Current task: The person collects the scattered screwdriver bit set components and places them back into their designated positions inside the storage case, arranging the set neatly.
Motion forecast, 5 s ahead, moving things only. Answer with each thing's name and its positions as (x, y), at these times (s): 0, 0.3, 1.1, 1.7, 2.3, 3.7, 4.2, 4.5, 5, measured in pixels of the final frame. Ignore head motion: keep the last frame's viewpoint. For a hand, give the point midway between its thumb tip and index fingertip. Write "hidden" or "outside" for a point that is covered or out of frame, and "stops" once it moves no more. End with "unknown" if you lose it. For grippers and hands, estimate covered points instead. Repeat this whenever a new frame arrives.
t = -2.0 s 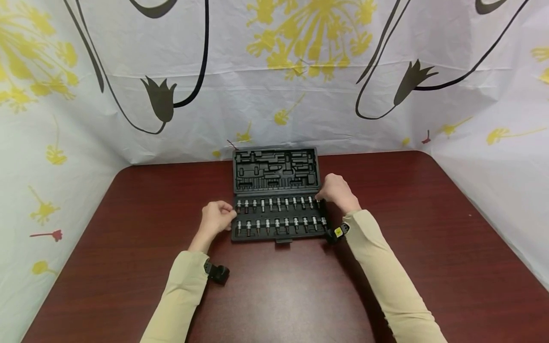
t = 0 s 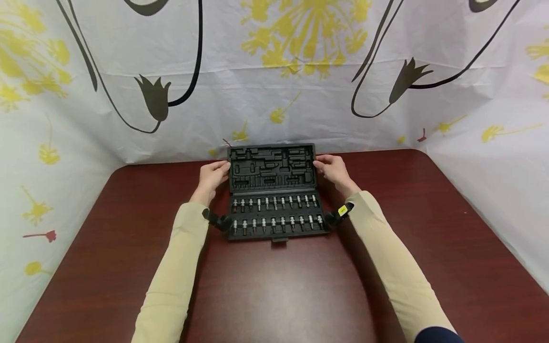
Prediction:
black screwdriver bit case: (274, 193) (274, 193) (277, 198) (278, 210) stops
left hand: (233, 162) (232, 163) (231, 174) (231, 203) (233, 216) (246, 222) (280, 230) stops
right hand: (319, 160) (321, 160) (329, 169) (332, 194) (333, 210) (285, 230) stops

